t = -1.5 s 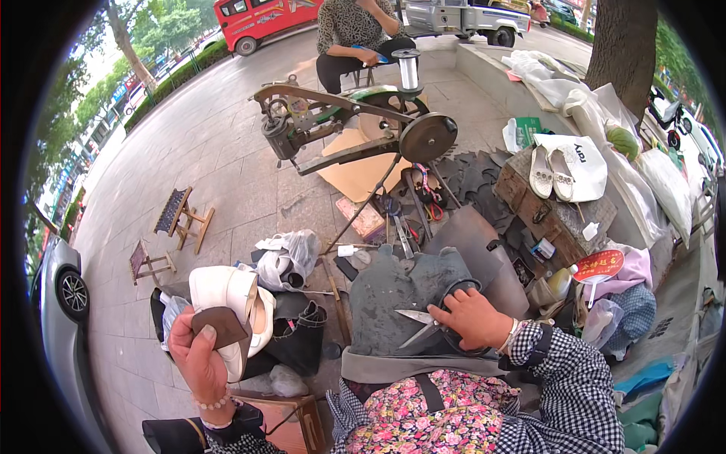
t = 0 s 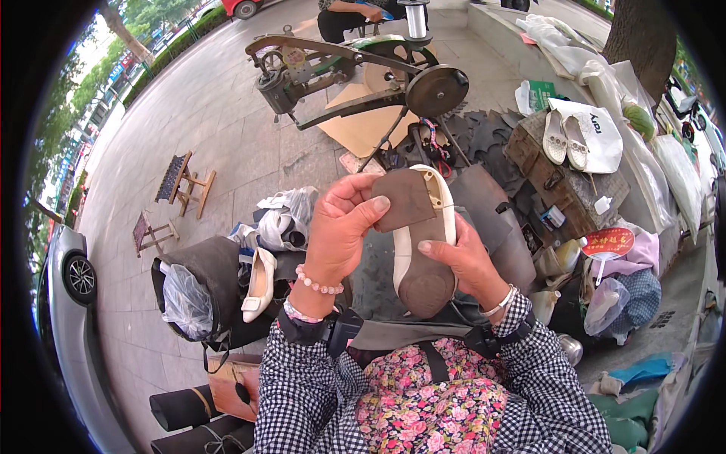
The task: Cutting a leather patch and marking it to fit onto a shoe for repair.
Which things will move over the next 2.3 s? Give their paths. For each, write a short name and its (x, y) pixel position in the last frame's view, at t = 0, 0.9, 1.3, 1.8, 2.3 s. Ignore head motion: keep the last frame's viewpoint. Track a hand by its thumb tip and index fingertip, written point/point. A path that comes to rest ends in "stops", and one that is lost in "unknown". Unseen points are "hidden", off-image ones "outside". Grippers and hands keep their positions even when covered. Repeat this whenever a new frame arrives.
white low-heeled shoe with brown sole: (424, 244) (420, 256) (420, 256) (413, 279) (412, 295)
brown leather heel patch: (403, 199) (412, 210) (413, 214) (407, 244) (411, 271)
left hand: (381, 198)/(382, 178) (401, 214)/(400, 197) (402, 217)/(400, 198) (399, 248)/(398, 206) (400, 275)/(395, 231)
right hand: (423, 247)/(423, 207) (417, 262)/(416, 226) (419, 267)/(416, 230) (420, 295)/(409, 252) (423, 305)/(416, 260)

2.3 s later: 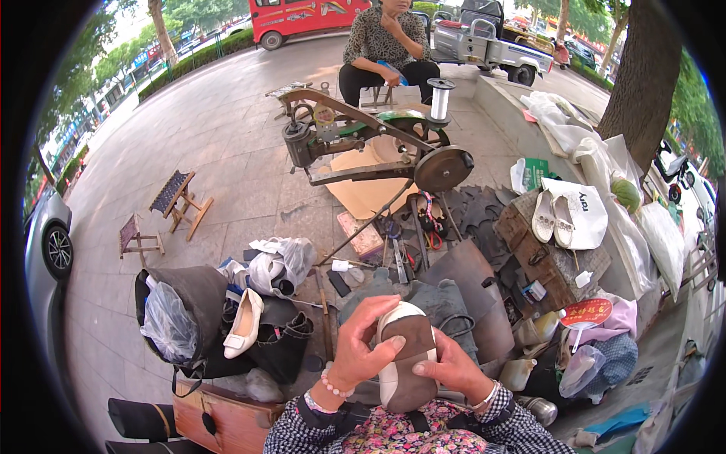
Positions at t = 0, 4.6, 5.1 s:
brown leather heel patch: (407, 337) (418, 347) (418, 348)
left hand: (398, 340)/(398, 301) (410, 355)/(404, 317) (412, 355)/(404, 318)

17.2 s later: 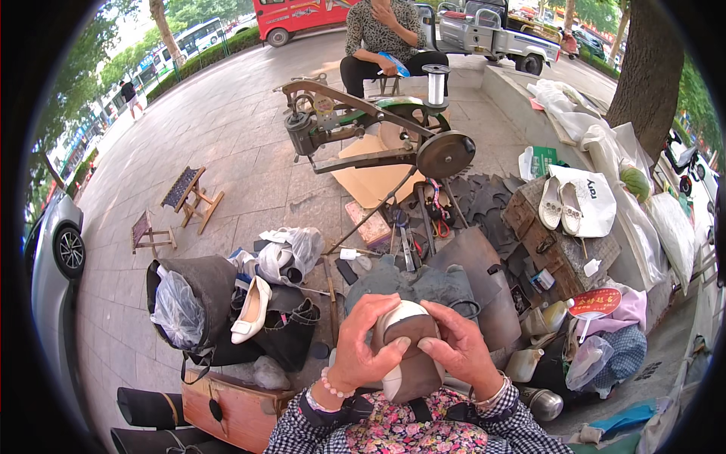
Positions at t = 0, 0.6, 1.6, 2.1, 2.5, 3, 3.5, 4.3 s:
white low-heeled shoe with brown sole: (408, 353) (403, 356) (397, 357) (396, 357) (396, 359) (395, 359) (392, 358) (269, 337)
brown leather heel patch: (411, 333) (410, 335) (408, 336) (407, 335) (406, 337) (406, 336) (405, 334) (259, 314)

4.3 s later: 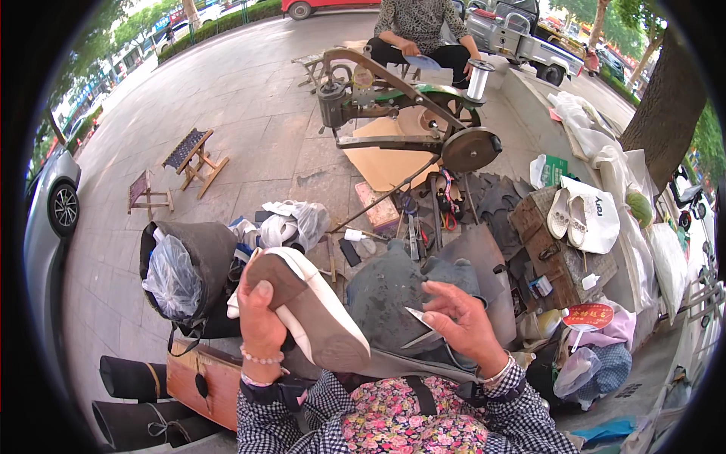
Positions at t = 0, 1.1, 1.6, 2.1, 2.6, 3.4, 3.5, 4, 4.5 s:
white low-heeled shoe with brown sole: (304, 309) (213, 381) (218, 383) (211, 389) (218, 384) (218, 384) (218, 384) hidden hidden
brown leather heel patch: (273, 279) (226, 371) (227, 376) (234, 376) (235, 374) hidden hidden hidden hidden
large black-handled scissors: (442, 330) (442, 330) (442, 330) (442, 330) (442, 330) (446, 321) (452, 323) (506, 311) (544, 328)
small grey-brown leather patch: (258, 377) (258, 377) (258, 377) (258, 377) (264, 373) (315, 323) (344, 311) (464, 319) (481, 327)
left hand: (269, 286)/(268, 252) (226, 375)/(216, 361) (229, 381)/(210, 363) (232, 376)/(212, 360) (272, 380)/(257, 370) (306, 328)/(301, 309) (325, 318)/(325, 292) (427, 328)/(436, 292) (438, 342)/(447, 306)
right hand: (428, 318)/(430, 284) (478, 304)/(475, 284) (476, 308)/(475, 289) (479, 310)/(476, 291) (483, 316)/(479, 297) (445, 346)/(446, 315) (451, 344)/(449, 314) (495, 311)/(478, 303) (551, 319)/(531, 309)

